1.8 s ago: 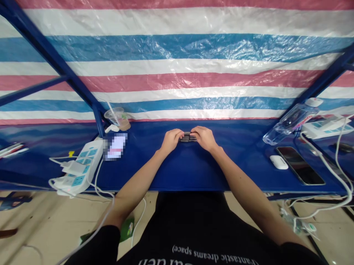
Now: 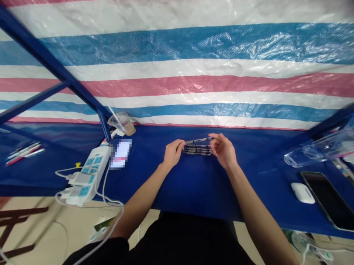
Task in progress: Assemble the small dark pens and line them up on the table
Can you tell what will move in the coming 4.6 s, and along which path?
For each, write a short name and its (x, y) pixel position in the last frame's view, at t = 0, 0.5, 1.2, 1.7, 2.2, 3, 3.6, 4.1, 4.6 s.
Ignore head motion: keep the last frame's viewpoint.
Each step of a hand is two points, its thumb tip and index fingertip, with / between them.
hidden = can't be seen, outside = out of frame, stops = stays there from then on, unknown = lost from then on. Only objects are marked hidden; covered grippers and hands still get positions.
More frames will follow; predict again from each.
left hand: (184, 143)/(186, 146) (180, 142)/(182, 149) (184, 143)/(185, 149) (186, 143)/(188, 145) (190, 146)/(189, 143) (193, 155)/(192, 154) (194, 154)/(193, 155) (197, 169)/(194, 164) (197, 158)/(195, 156)
right hand: (221, 133)/(210, 136) (222, 134)/(217, 138) (214, 136)/(209, 144) (216, 135)/(205, 141) (207, 138)/(204, 139) (193, 151)/(192, 154) (197, 151)/(197, 155) (197, 151)/(196, 156) (195, 151)/(193, 153)

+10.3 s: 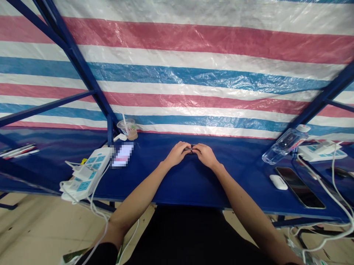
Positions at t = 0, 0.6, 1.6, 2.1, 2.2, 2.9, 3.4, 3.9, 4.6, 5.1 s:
left hand: (191, 150)/(192, 149) (188, 145)/(188, 148) (190, 148)/(187, 156) (192, 151)/(193, 150) (191, 149)/(191, 152) (191, 149)/(190, 148) (189, 147)/(189, 149) (189, 147)/(189, 150) (186, 143)/(187, 145) (188, 145)/(188, 146)
right hand: (194, 149)/(191, 150) (197, 147)/(193, 148) (192, 152)/(191, 152) (195, 150)/(193, 151) (195, 150)/(194, 150) (195, 150)/(194, 150) (195, 149)/(194, 150) (196, 149)/(195, 149) (211, 131)/(201, 140) (209, 133)/(205, 140)

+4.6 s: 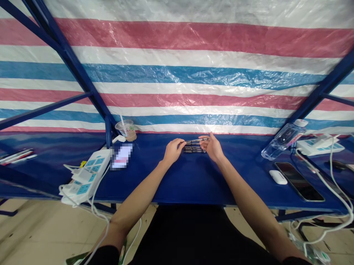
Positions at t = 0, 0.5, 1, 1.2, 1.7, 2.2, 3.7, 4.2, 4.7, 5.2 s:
left hand: (185, 142)/(186, 144) (187, 144)/(187, 145) (187, 144)/(187, 146) (187, 144)/(187, 145) (187, 145)/(186, 141) (190, 153)/(190, 153) (189, 152)/(190, 150) (189, 152)/(190, 150) (189, 153)/(191, 150) (189, 153)/(192, 153)
right hand: (210, 130)/(200, 138) (208, 132)/(204, 138) (208, 131)/(202, 138) (204, 133)/(200, 140) (202, 140)/(200, 141) (198, 142)/(196, 143) (197, 146)/(194, 143) (199, 145)/(195, 144) (201, 144)/(196, 144) (197, 148)/(195, 143)

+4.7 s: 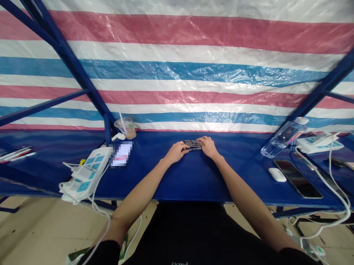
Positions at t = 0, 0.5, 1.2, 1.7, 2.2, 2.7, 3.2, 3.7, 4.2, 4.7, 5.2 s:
right hand: (201, 142)/(195, 141) (197, 146)/(195, 141) (199, 141)/(196, 141) (201, 141)/(196, 141) (199, 143)/(196, 140) (196, 144)/(196, 141) (203, 133)/(199, 134) (206, 132)/(200, 133) (198, 149)/(196, 140) (198, 142)/(196, 139) (193, 145)/(191, 146)

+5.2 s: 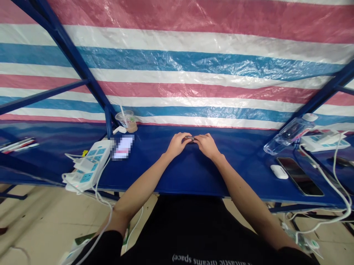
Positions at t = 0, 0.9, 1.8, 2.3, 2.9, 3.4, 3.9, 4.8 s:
left hand: (191, 139)/(192, 137) (189, 138)/(187, 145) (189, 137)/(187, 145) (187, 136)/(188, 136) (186, 135)/(186, 141) (188, 136)/(187, 141) (186, 135)/(186, 141) (190, 139)/(190, 136)

